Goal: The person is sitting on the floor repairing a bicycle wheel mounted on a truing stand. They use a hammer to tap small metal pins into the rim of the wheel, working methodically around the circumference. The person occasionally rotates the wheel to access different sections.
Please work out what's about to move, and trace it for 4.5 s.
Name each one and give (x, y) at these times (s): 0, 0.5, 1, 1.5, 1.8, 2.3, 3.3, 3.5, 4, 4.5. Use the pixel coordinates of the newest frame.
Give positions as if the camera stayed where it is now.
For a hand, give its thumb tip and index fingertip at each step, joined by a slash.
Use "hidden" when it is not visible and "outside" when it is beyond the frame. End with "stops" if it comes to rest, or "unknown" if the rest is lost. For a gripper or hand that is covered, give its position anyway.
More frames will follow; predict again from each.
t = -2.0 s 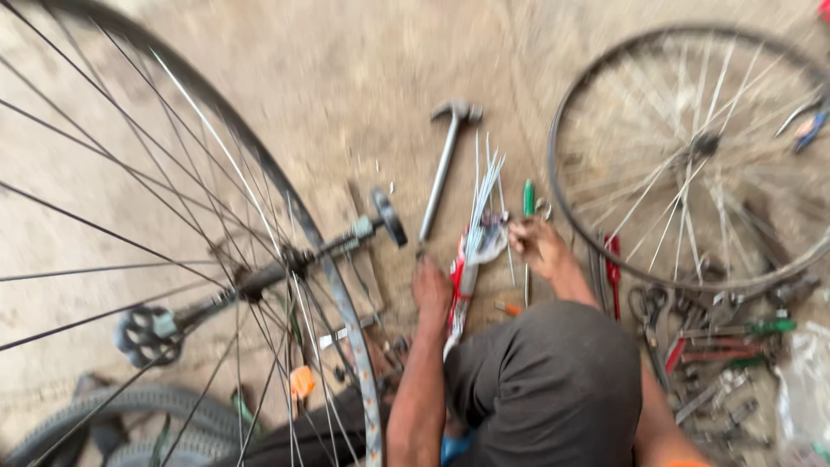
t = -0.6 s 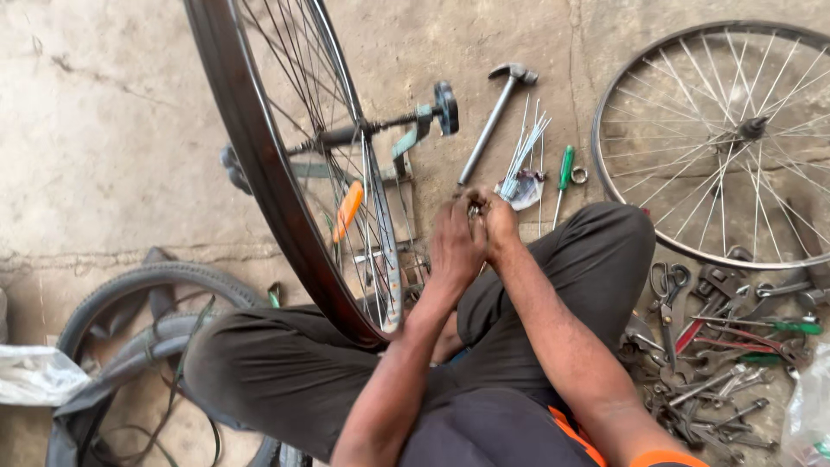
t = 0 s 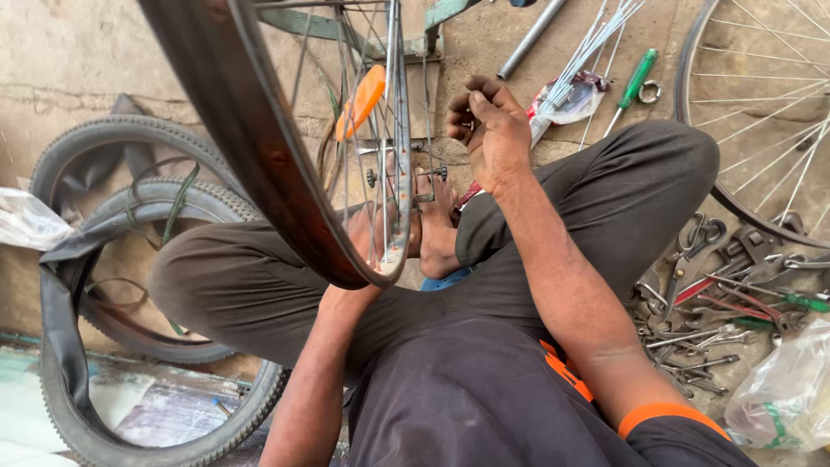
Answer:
bicycle wheel with orange reflector: (292, 104) (297, 134) (309, 105) (236, 145) (244, 172) (270, 147) (294, 127) (291, 122) (299, 125) (286, 144)
small metal spoke nipple: hidden hidden (448, 146) (447, 217) (387, 247) hidden hidden hidden hidden hidden
left hand: (404, 235)/(399, 216) (359, 273)/(361, 255) (370, 244)/(387, 233) (323, 222)/(390, 218) (327, 216)/(395, 185) (342, 171)/(391, 145) (342, 163)/(377, 130) (340, 156)/(374, 137) (342, 182)/(382, 152) (357, 198)/(398, 187)
right hand: (478, 92)/(473, 82) (454, 104)/(457, 103) (452, 148)/(445, 136) (463, 238)/(439, 213) (388, 275)/(376, 257) (319, 247)/(315, 227) (328, 259)/(311, 230) (324, 255)/(316, 229) (349, 247)/(366, 258) (378, 280)/(391, 284)

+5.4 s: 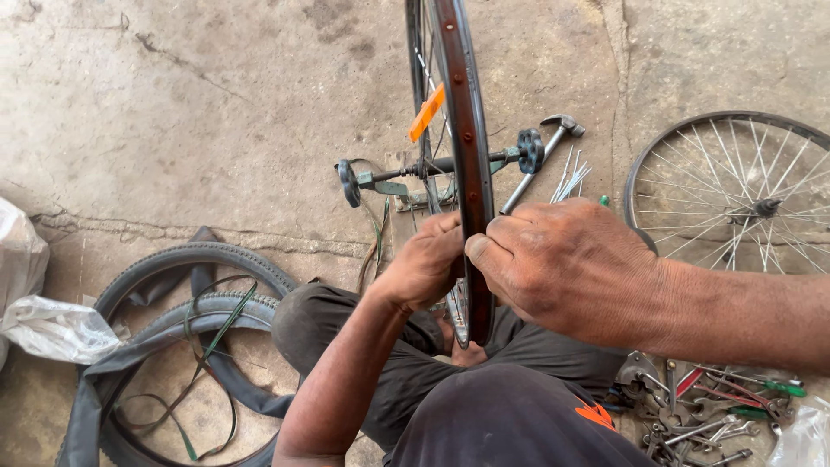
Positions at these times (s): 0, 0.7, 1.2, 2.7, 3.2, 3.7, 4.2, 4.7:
left hand: (472, 225)/(497, 229) (465, 230)/(491, 215) (471, 228)/(496, 222) (481, 240)/(502, 251) (483, 233)/(502, 247) (484, 221)/(507, 244) (482, 242)/(502, 253) (454, 247)/(447, 227)
right hand: (490, 265)/(499, 257) (497, 250)/(503, 250) (495, 253)/(507, 252) (507, 273)/(526, 268) (521, 249)/(512, 242) (521, 231)/(517, 232) (517, 240)/(509, 234) (551, 196)/(543, 187)

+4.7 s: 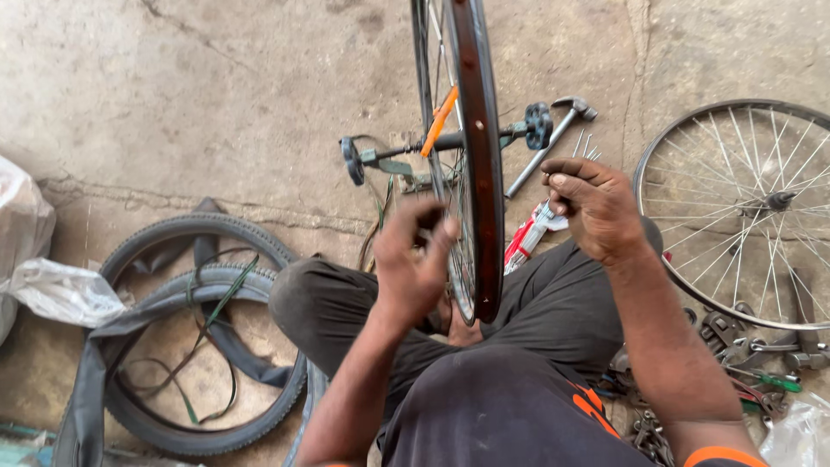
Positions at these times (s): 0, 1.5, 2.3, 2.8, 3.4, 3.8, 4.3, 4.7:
small metal spoke nipple: (546, 178) (537, 215) (544, 215) hidden hidden hidden hidden hidden
left hand: (454, 227)/(448, 206) (479, 185)/(506, 186) (463, 172)/(495, 168) (469, 175)/(495, 156) (467, 172)/(492, 157) (462, 192)/(490, 177) (467, 197)/(484, 187) (469, 195)/(496, 171)
right hand: (560, 179)/(551, 170) (553, 222)/(542, 207) (559, 221)/(549, 206) (487, 197)/(507, 212) (478, 202)/(480, 183) (492, 219)/(505, 221) (494, 213)/(514, 217) (498, 207)/(519, 212)

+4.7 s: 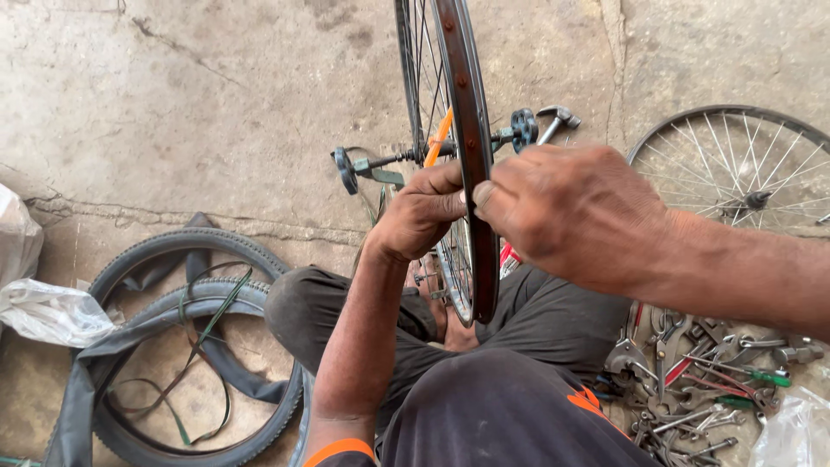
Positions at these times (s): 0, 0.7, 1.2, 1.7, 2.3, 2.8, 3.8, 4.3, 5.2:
left hand: (467, 196)/(492, 174) (471, 201)/(495, 190) (470, 198)/(496, 193) (473, 205)/(499, 200) (470, 198)/(494, 193) (469, 201)/(496, 189) (472, 212)/(494, 205) (484, 239)/(504, 245) (414, 142)/(420, 124)
right hand: (496, 206)/(517, 210) (495, 208)/(513, 215) (503, 211)/(526, 223) (498, 226)/(514, 229) (495, 236)/(499, 226) (491, 226)/(494, 216) (501, 233)/(510, 229) (509, 265)/(503, 262) (523, 242)/(516, 234)

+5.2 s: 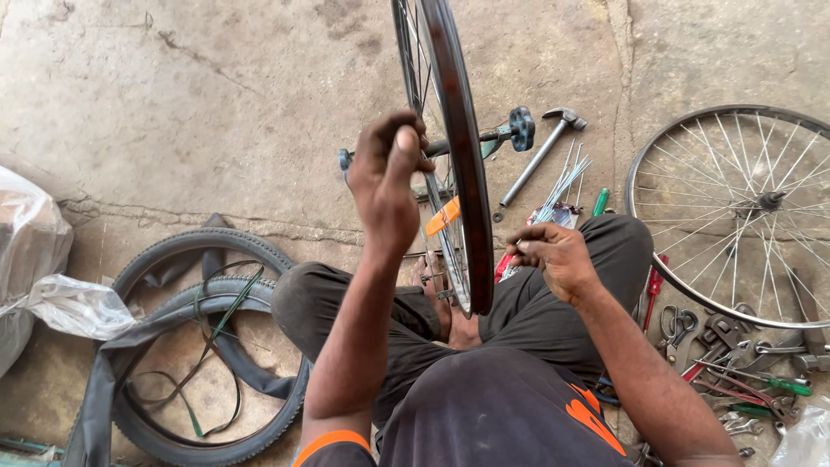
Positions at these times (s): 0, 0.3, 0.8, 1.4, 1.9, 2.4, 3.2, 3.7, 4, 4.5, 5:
bicycle wheel with orange reflector: (451, 145) (450, 147) (450, 152) (459, 155) (453, 143) (446, 128) (441, 137) (435, 138) stops
small metal spoke nipple: (521, 244) (522, 249) (512, 250) hidden hidden (508, 231) hidden hidden hidden hidden hidden
left hand: (408, 141)/(415, 124) (412, 89)/(418, 69) (453, 190)/(463, 189) (472, 241)/(481, 231) (467, 170)/(475, 158) (468, 164)/(474, 150) (462, 152)/(467, 136) (458, 150)/(459, 132) (459, 152)/(459, 134) (454, 142)/(457, 123) (455, 138)/(456, 119)
right hand: (524, 242)/(518, 234) (528, 242)/(525, 240) (521, 249)/(514, 243) (495, 274)/(486, 268) (500, 265)/(487, 255) (520, 232)/(512, 218) (460, 139)/(464, 132) (452, 139)/(458, 128) (454, 151)/(457, 138) (451, 140)/(457, 124) (452, 130)/(460, 121)

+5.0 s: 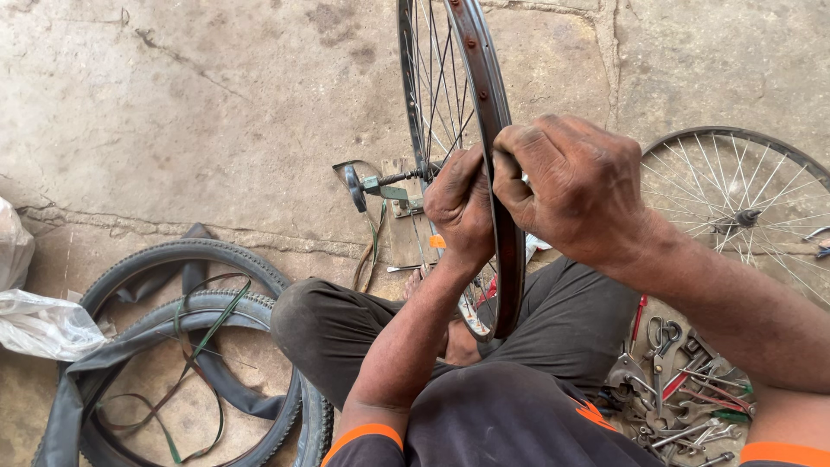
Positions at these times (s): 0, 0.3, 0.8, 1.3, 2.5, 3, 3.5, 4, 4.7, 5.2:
left hand: (493, 161)/(494, 142) (493, 157)/(494, 136) (486, 181)/(484, 160) (486, 207)/(513, 194) (509, 220)/(522, 232) (505, 226)/(519, 231) (508, 224)/(514, 243) (510, 224)/(516, 246) (513, 231)/(526, 250) (505, 229)/(522, 244)
right hand: (498, 154)/(507, 145) (497, 151)/(504, 137) (507, 175)/(507, 163) (503, 226)/(521, 217) (527, 251)/(539, 248) (523, 255)/(537, 249) (521, 246)/(538, 252) (522, 266)/(531, 254) (553, 251)/(551, 241) (521, 255)/(511, 247)

